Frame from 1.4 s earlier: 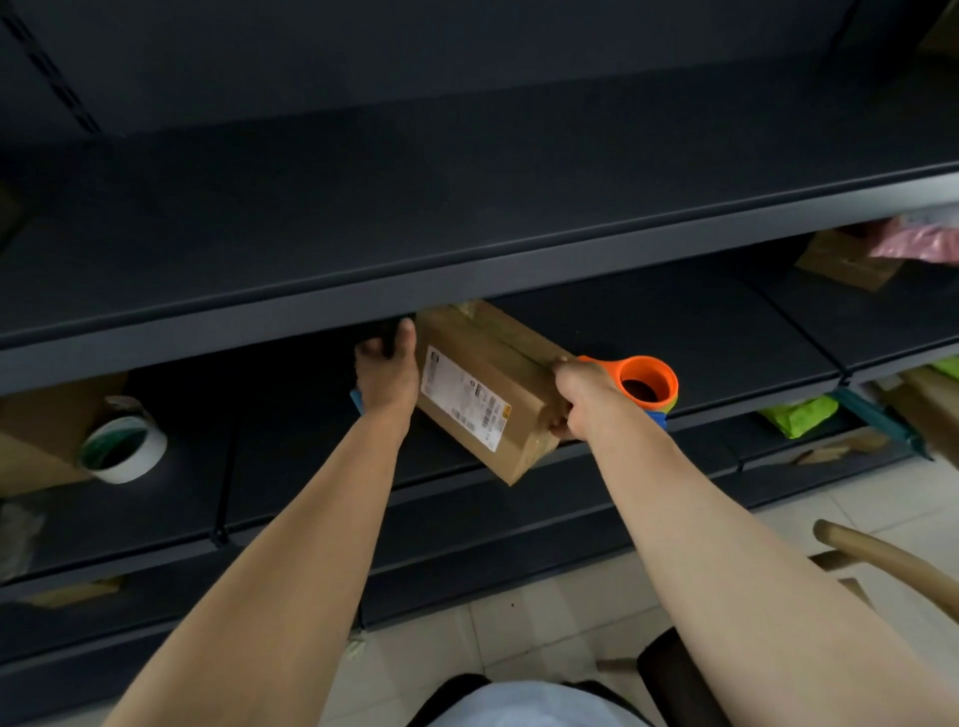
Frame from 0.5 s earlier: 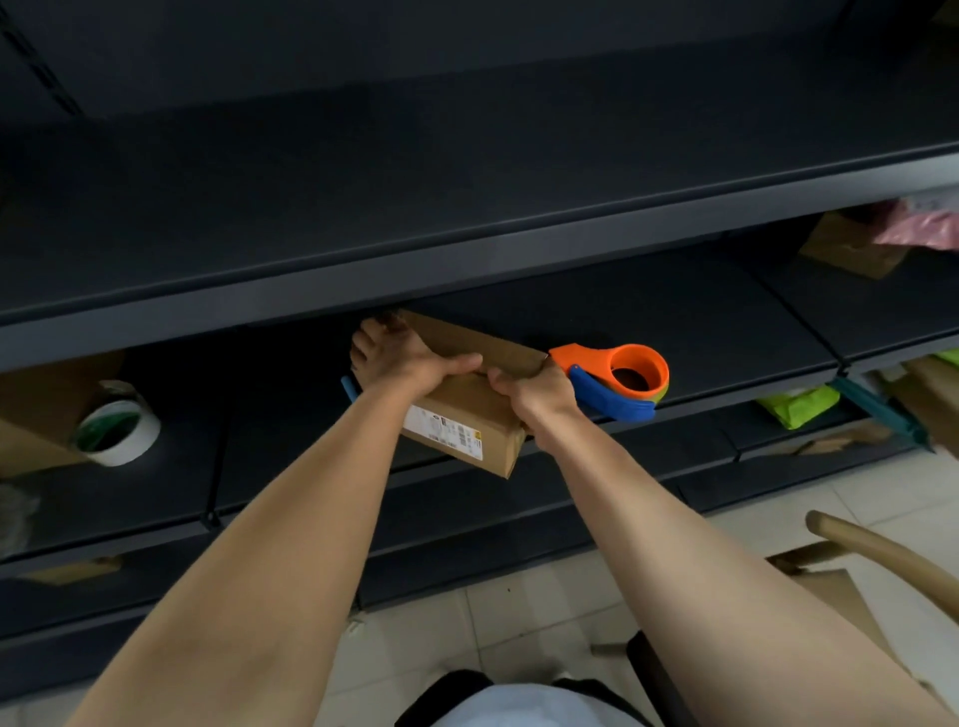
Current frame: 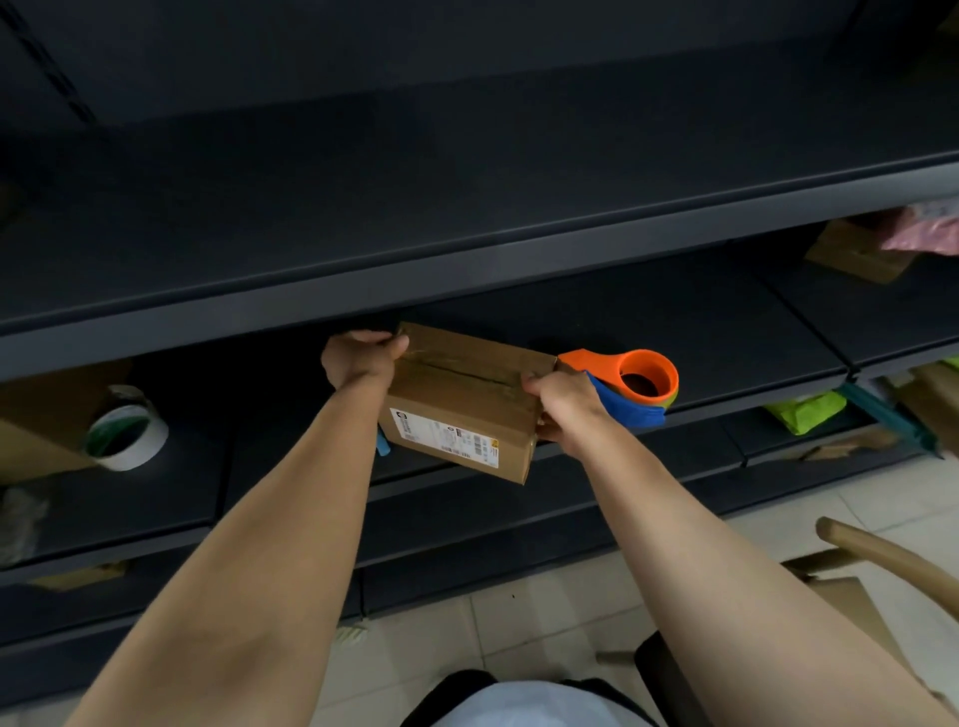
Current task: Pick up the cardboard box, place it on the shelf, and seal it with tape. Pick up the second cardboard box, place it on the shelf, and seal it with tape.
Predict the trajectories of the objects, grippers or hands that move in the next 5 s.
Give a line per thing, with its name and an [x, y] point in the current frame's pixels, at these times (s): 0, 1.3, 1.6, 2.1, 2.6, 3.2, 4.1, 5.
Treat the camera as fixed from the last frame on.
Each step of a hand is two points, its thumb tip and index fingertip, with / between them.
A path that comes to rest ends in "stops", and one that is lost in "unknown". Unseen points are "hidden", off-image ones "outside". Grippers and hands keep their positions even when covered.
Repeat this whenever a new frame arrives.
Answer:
larger cardboard box with white label: [466, 402] [483, 380] [477, 379] [471, 372] [462, 393] [327, 257] [224, 147] [279, 146]
left hand: [407, 340]/[391, 334] [489, 480]/[466, 428] [502, 445]/[461, 421] [478, 503]/[436, 465] outside/[361, 679] outside [54, 174]/outside outside
right hand: [522, 374]/[529, 368] [535, 448]/[546, 385] [524, 429]/[537, 385] [519, 478]/[536, 423] [506, 684]/[537, 574] outside/[228, 651] [126, 149]/[199, 127] outside/[311, 134]

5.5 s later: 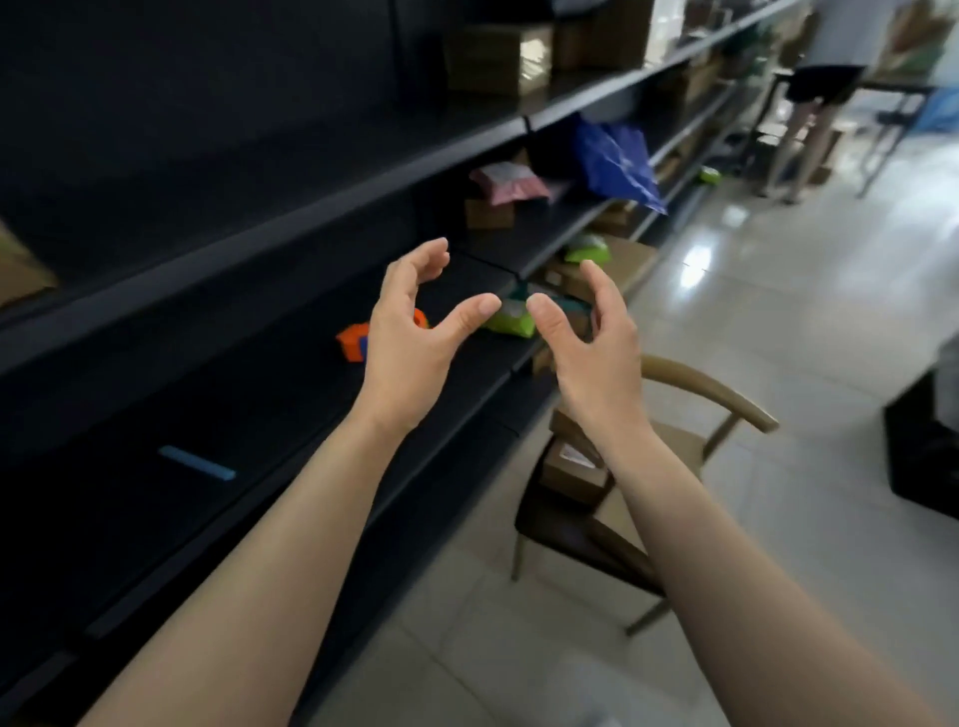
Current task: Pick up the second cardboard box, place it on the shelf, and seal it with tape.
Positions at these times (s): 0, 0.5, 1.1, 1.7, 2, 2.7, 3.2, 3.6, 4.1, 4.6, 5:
small cardboard box with white label: hidden [609, 424] [609, 424] [598, 421] [606, 414] [607, 327] [402, 373] [283, 400] [279, 407] [284, 391] [290, 379]
left hand: [497, 297]/[451, 242] [711, 356]/[679, 320] [621, 370]/[599, 355] [583, 390]/[568, 392] [593, 385]/[583, 397] [566, 303]/[547, 323] [341, 363]/[331, 390] [241, 417]/[234, 431] [242, 418]/[238, 431] [261, 385]/[245, 394] [280, 384]/[256, 371]
right hand: [534, 296]/[584, 256] [762, 372]/[791, 367] [668, 375]/[688, 381] [617, 400]/[642, 428] [624, 390]/[648, 417] [633, 308]/[650, 291] [430, 340]/[437, 323] [315, 383]/[327, 358] [318, 397]/[326, 371] [321, 346]/[315, 341] [313, 356]/[313, 365]

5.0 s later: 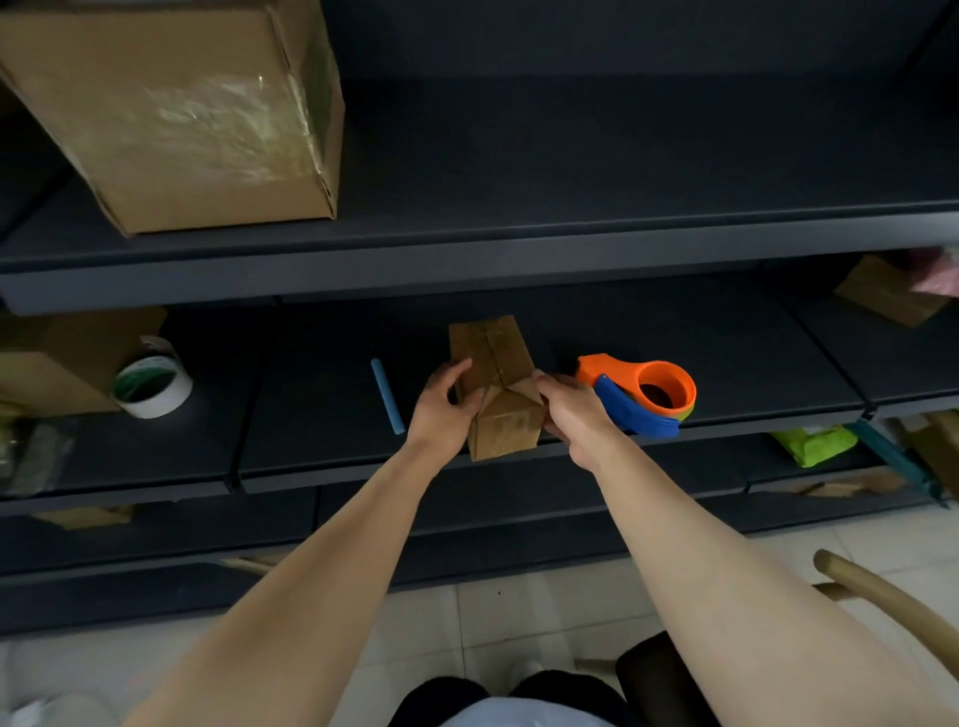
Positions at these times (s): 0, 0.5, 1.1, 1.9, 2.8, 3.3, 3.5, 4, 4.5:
orange and blue tape dispenser: [638, 394] [638, 394] [638, 394] [638, 394] [629, 395] [610, 381] [609, 402] [610, 417] [657, 480]
left hand: [484, 387]/[473, 355] [478, 387]/[482, 379] [481, 390]/[479, 380] [497, 398]/[480, 379] [498, 392]/[510, 382] [533, 391]/[528, 388] [511, 345]/[526, 354] [542, 357]/[548, 361] [498, 341]/[507, 357]
right hand: [536, 375]/[531, 377] [528, 379]/[525, 377] [517, 386]/[523, 379] [510, 404]/[529, 375] [621, 407]/[644, 395] [618, 374]/[630, 386] [619, 398]/[622, 403] [615, 393]/[618, 418] [643, 454]/[669, 483]

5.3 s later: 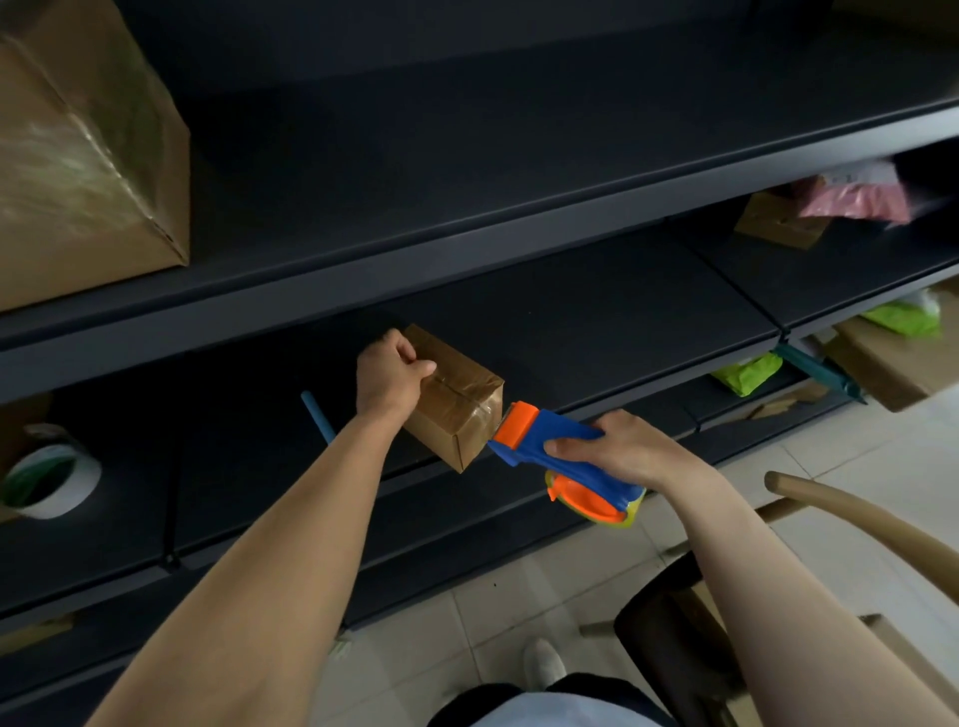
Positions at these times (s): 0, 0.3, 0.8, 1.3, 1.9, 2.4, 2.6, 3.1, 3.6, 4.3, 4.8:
small cardboard box with white label: [447, 397] [436, 398] [434, 386] [432, 387] [433, 387] [467, 383] [463, 382] [465, 390] [459, 384] [443, 385] [455, 383]
orange and blue tape dispenser: [572, 462] [562, 458] [581, 458] [554, 458] [557, 463] [583, 434] [581, 432] [586, 412] [629, 456] [558, 392] [616, 371]
left hand: [431, 363]/[417, 356] [469, 365]/[458, 354] [466, 370]/[456, 345] [465, 376]/[457, 350] [481, 396]/[457, 348] [424, 396]/[461, 379] [453, 379]/[386, 375] [409, 380]/[393, 365] [392, 365]/[389, 347] [473, 362]/[481, 369] [402, 329]/[400, 341]
right hand: [541, 439]/[578, 459] [529, 438]/[573, 455] [557, 435]/[589, 454] [514, 434]/[560, 451] [526, 436]/[562, 439] [547, 398]/[591, 419] [544, 396]/[589, 416] [548, 381]/[593, 404] [575, 440]/[617, 451] [545, 407]/[555, 397] [586, 368]/[609, 367]

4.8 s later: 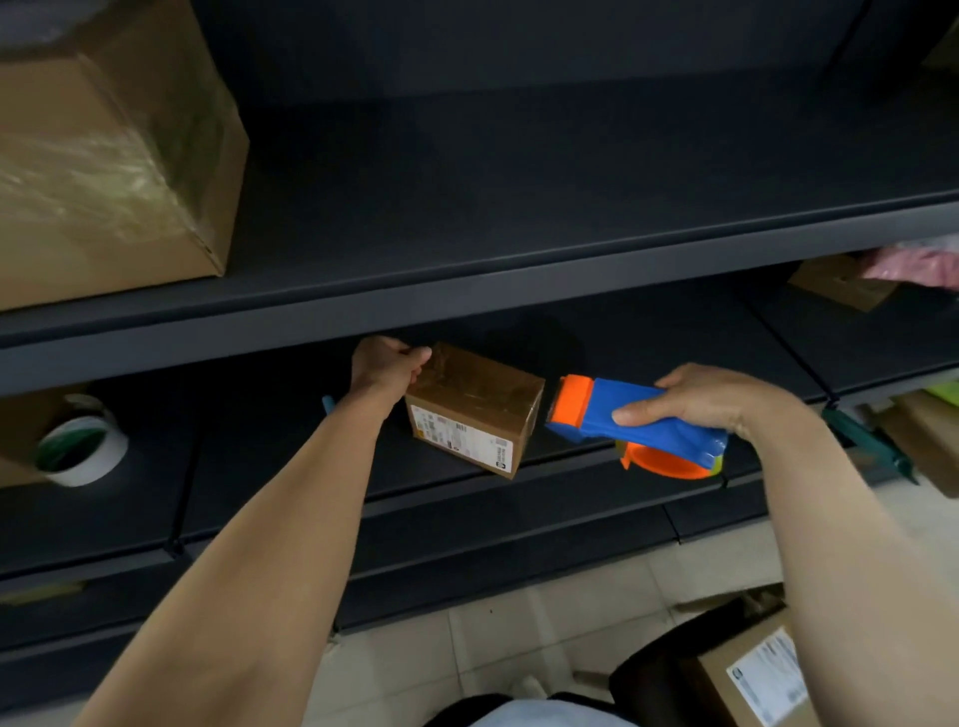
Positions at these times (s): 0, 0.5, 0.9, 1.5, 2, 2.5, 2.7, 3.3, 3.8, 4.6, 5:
small cardboard box with white label: [474, 409] [474, 406] [472, 406] [477, 403] [468, 401] [472, 398] [469, 397] [500, 407] [442, 411] [450, 406] [447, 402]
orange and blue tape dispenser: [641, 426] [618, 429] [615, 432] [597, 446] [601, 462] [595, 495] [573, 488] [634, 466] [541, 433] [560, 506] [531, 489]
left hand: [428, 348]/[425, 360] [426, 348]/[425, 354] [417, 354]/[405, 358] [481, 372]/[416, 342] [491, 377]/[450, 345] [508, 380]/[476, 360] [527, 415]/[479, 364] [494, 365]/[484, 381] [410, 360]/[421, 351] [456, 365]/[437, 342] [481, 391]/[439, 338]
right hand: [609, 419]/[634, 417] [588, 418]/[620, 426] [590, 424]/[612, 435] [572, 437]/[596, 450] [580, 456]/[592, 468] [568, 479]/[584, 493] [539, 471]/[557, 472] [587, 444]/[620, 455] [495, 401]/[534, 411] [528, 485]/[544, 504] [498, 467]/[522, 479]

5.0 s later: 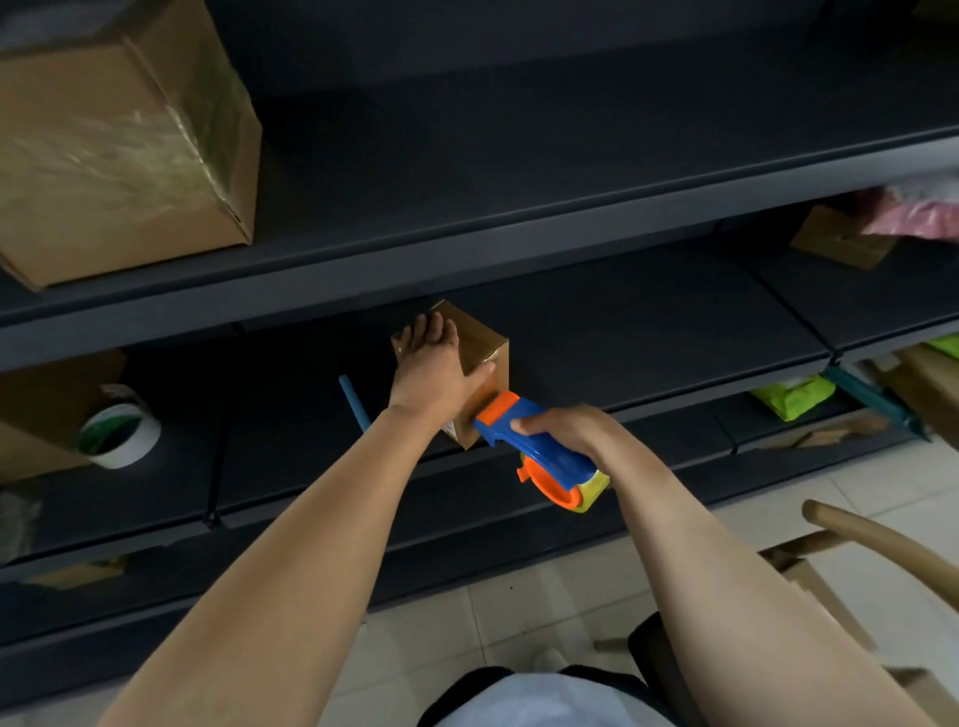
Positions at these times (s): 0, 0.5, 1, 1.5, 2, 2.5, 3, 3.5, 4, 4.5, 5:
small cardboard box with white label: [458, 370] [462, 385] [429, 385] [437, 386] [436, 384] [447, 382] [440, 370] [439, 367] [454, 372] stops
orange and blue tape dispenser: [542, 448] [567, 429] [507, 398] [582, 444] [543, 450] [553, 424] [533, 382] [544, 430] [547, 423] [548, 422] [580, 371]
left hand: [490, 358]/[447, 311] [452, 344]/[445, 348] [414, 378]/[420, 338] [421, 361]/[427, 343] [430, 373]/[444, 347] [471, 351]/[459, 332] [442, 318]/[426, 330] [431, 313]/[408, 307] [487, 360]/[432, 320] [491, 361]/[430, 308] [490, 358]/[428, 306]
right hand: [510, 428]/[533, 440] [523, 409]/[557, 418] [463, 373]/[498, 386] [547, 420]/[576, 442] [505, 425]/[532, 442] [512, 401]/[547, 416] [496, 354]/[532, 378] [506, 403]/[536, 421] [508, 393]/[539, 407] [518, 403]/[551, 401] [556, 389]/[582, 370]

